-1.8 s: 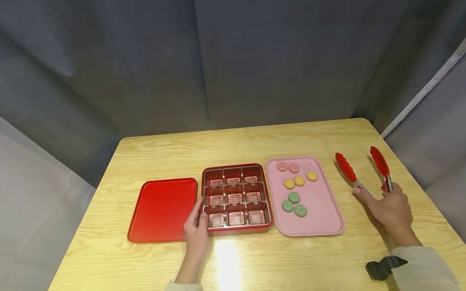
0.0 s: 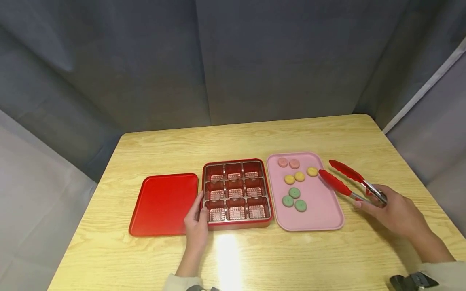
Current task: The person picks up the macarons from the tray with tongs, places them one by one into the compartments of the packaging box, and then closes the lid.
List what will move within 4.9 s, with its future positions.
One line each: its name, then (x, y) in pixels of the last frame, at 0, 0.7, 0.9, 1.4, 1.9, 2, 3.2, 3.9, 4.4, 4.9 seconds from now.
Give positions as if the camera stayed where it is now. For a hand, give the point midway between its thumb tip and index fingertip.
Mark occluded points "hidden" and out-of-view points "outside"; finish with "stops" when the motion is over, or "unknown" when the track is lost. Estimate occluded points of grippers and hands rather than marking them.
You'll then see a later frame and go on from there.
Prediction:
red-tipped metal tongs: (358, 188) (344, 183) (344, 182) (342, 181) (343, 179) (340, 177) (284, 174) (284, 175) (285, 176) (295, 175)
yellow macaron: (312, 171) (312, 171) (312, 171) (312, 170) (313, 166) (310, 164) (255, 165) (254, 165) (251, 175) (251, 175)
right hand: (366, 196) (352, 188) (352, 187) (351, 186) (351, 184) (349, 182) (296, 177) (295, 178) (296, 180) (306, 180)

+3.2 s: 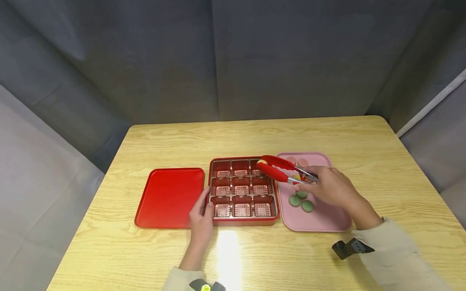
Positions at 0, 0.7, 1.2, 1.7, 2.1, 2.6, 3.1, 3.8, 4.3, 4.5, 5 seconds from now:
red-tipped metal tongs: (292, 173) (292, 174) (293, 175) (304, 175) (317, 178) (334, 184) (339, 191) (340, 189) (328, 182) (323, 177) (298, 171)
yellow macaron: (262, 162) (261, 163) (258, 172) stops
yellow macaron: (308, 176) (308, 176) (308, 176) (308, 176) (308, 176) (308, 176) (308, 176) (308, 172) (296, 165) (291, 161) (266, 157)
right hand: (304, 177) (303, 177) (304, 179) (314, 180) (327, 183) (342, 188) (347, 195) (349, 194) (338, 187) (332, 183) (309, 176)

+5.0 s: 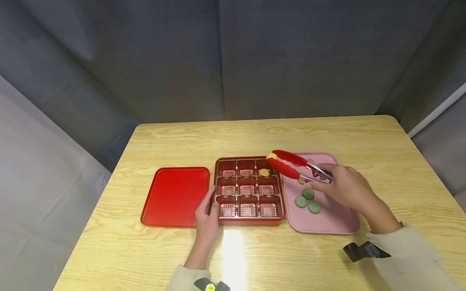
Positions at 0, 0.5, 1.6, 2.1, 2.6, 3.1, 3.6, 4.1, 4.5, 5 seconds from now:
red-tipped metal tongs: (304, 171) (283, 172) (281, 174) (299, 170) (315, 173) (330, 183) (334, 189) (334, 188) (328, 177) (311, 164)
yellow macaron: (272, 157) (251, 164) (247, 172) stops
yellow macaron: (302, 181) (302, 181) (302, 181) (302, 181) (302, 181) (302, 181) (302, 181) (303, 175) (297, 164) (282, 152)
right hand: (316, 177) (296, 174) (295, 174) (308, 173) (326, 179) (341, 187) (344, 193) (343, 192) (338, 182) (321, 169)

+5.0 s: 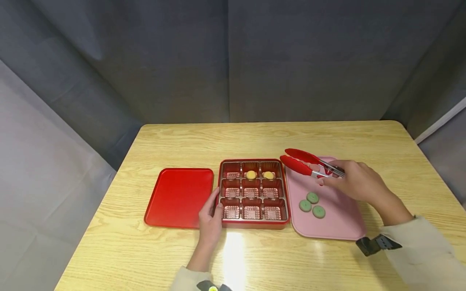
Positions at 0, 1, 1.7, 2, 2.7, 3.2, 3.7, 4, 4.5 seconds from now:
red-tipped metal tongs: (317, 167) (264, 174) (261, 176) (261, 176) (270, 177) (294, 183) (319, 192) (331, 198) (340, 207)
yellow macaron: (288, 155) (236, 165) (232, 175) stops
right hand: (327, 173) (276, 177) (272, 178) (273, 179) (280, 183) (303, 191) (328, 199) (338, 204) (351, 211)

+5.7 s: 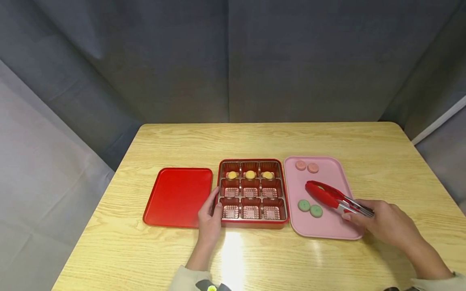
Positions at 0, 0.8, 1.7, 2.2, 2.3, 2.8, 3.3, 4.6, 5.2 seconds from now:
red-tipped metal tongs: (342, 203) (316, 191) (299, 194) (309, 193) (314, 194) (334, 203) (344, 218) (348, 223) (350, 225)
green macaron: (320, 188) (293, 178) (271, 194) stops
right hand: (352, 207) (325, 196) (307, 202) (318, 200) (323, 200) (344, 208) (354, 222) (359, 227) (362, 228)

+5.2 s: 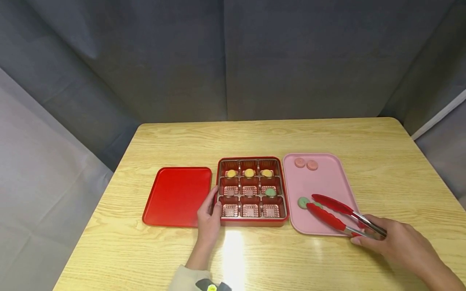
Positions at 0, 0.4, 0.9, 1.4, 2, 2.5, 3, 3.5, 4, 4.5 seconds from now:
red-tipped metal tongs: (349, 221) (350, 219) (349, 212) (330, 197) (292, 191) (279, 192) (283, 192) (299, 192) (318, 195) (331, 206)
green macaron: (318, 205) (319, 202) (319, 197) (300, 182) (263, 180) (252, 183) (251, 191) stops
right hand: (362, 224) (362, 223) (361, 217) (341, 203) (302, 197) (289, 196) (293, 196) (308, 197) (328, 201) (341, 211)

